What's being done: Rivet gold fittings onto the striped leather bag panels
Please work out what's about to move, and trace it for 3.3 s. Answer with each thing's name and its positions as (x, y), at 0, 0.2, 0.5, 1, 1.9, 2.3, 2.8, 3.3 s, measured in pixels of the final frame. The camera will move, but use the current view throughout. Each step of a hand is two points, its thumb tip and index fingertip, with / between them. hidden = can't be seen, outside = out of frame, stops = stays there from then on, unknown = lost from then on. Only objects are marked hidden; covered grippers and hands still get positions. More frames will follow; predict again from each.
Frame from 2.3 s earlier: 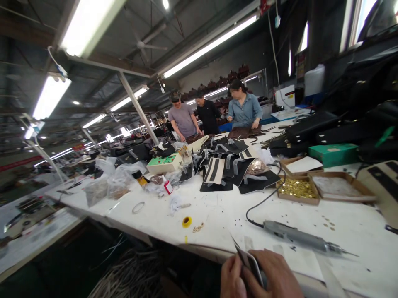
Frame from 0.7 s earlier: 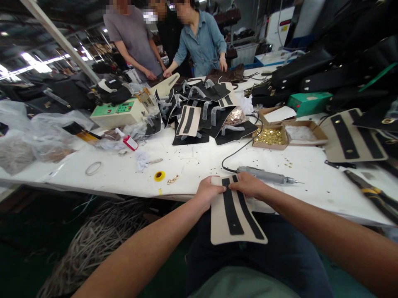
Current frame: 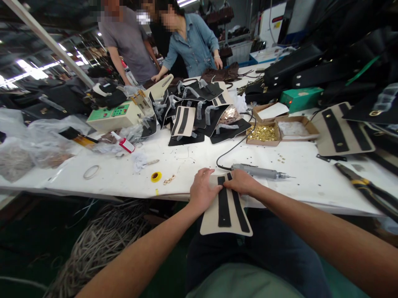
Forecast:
beige and black striped leather panel: (226, 207) (226, 209) (226, 209) (224, 214) (224, 204) (226, 199) stops
left hand: (220, 187)/(215, 171) (222, 188)/(222, 181) (223, 188)/(223, 181) (221, 186)/(221, 181) stops
right hand: (227, 186)/(228, 188) (227, 186)/(228, 188) (226, 184)/(229, 187) (246, 183)/(247, 184) (281, 141)/(279, 142) (290, 122)/(289, 121) (287, 132)/(285, 132) (297, 125)/(297, 126)

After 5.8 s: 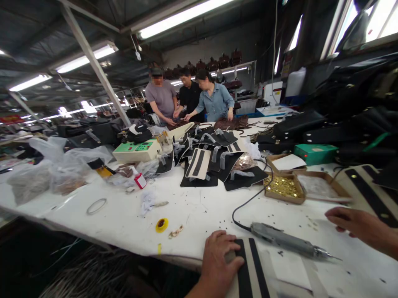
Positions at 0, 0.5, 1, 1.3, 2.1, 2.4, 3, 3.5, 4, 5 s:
beige and black striped leather panel: (249, 273) (246, 290) (248, 294) stops
left hand: (236, 259)/(239, 246) (239, 249)/(239, 241) stops

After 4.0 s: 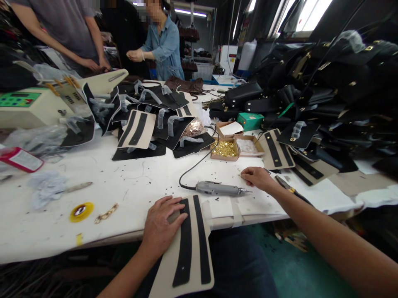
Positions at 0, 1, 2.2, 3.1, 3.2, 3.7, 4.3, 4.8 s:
right hand: (243, 176)/(242, 178) (243, 176)/(243, 177) (253, 165)/(253, 165) (240, 173)/(241, 176) (240, 174)/(241, 176) (241, 170)/(241, 172) (246, 158)/(247, 159) (242, 163)/(245, 169)

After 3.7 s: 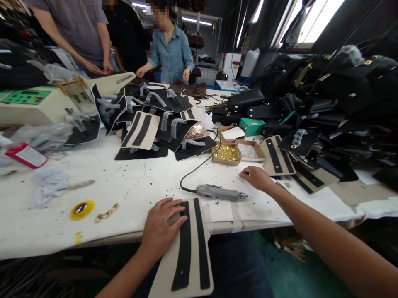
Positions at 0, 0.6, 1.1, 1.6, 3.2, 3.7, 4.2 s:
beige and black striped leather panel: (187, 248) (186, 248) (187, 249) (186, 249) (188, 223) stops
left hand: (185, 216)/(185, 210) (184, 216)/(185, 209) (184, 216)/(185, 209) (185, 216)/(185, 209) (179, 227)/(182, 215) (176, 226)/(181, 214) (176, 225)/(181, 214)
right hand: (242, 175)/(242, 177) (247, 163)/(248, 164) (244, 167)/(246, 173) (241, 173)/(242, 176) unknown

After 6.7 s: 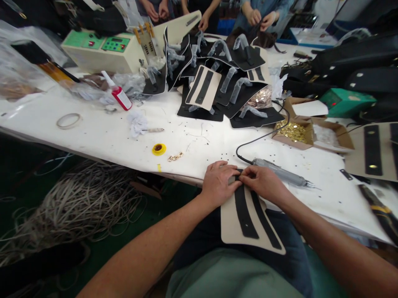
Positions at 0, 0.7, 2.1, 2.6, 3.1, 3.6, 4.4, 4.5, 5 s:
beige and black striped leather panel: (248, 215) (248, 212) (249, 213) (250, 216) (250, 217) (251, 217) (256, 214) (256, 214) (251, 205)
grey electric screwdriver: (281, 173) (281, 173) (296, 148) (283, 149) (282, 149) (277, 152) (276, 150) (275, 152) (283, 154)
right hand: (242, 178)/(243, 181) (242, 177)/(242, 180) (259, 152)/(263, 161) (250, 153)/(253, 162) (249, 155)/(252, 164) (243, 160)/(248, 166) (245, 159)/(249, 165) (244, 158)/(249, 165) (259, 156)/(256, 167)

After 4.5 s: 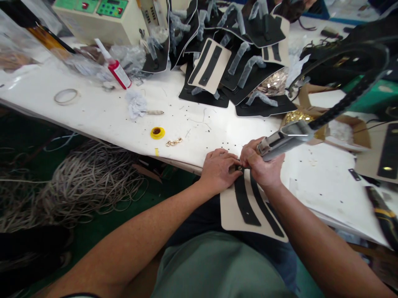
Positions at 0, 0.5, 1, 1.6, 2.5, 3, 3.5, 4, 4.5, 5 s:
beige and black striped leather panel: (250, 205) (246, 196) (254, 214) (230, 210) (203, 220) (211, 222) (220, 224) (267, 239) (271, 246) (265, 241)
grey electric screwdriver: (281, 143) (289, 146) (268, 154) (276, 162) stops
small gold fitting: hidden hidden hidden hidden (172, 143) (189, 152) (212, 164) (274, 227) (271, 228) (262, 224)
left hand: (242, 173)/(242, 165) (241, 174)/(241, 164) (244, 182)/(241, 164) (199, 206)/(195, 195) (201, 229)/(197, 217) unknown
right hand: (245, 147)/(249, 155) (262, 146)/(257, 158) (271, 161)/(273, 151) (271, 222)/(262, 202) (179, 145)/(172, 141) (182, 143)/(181, 141) (211, 167)/(211, 170) (282, 235)/(269, 230) (278, 234)/(267, 230) (266, 232)/(261, 228)

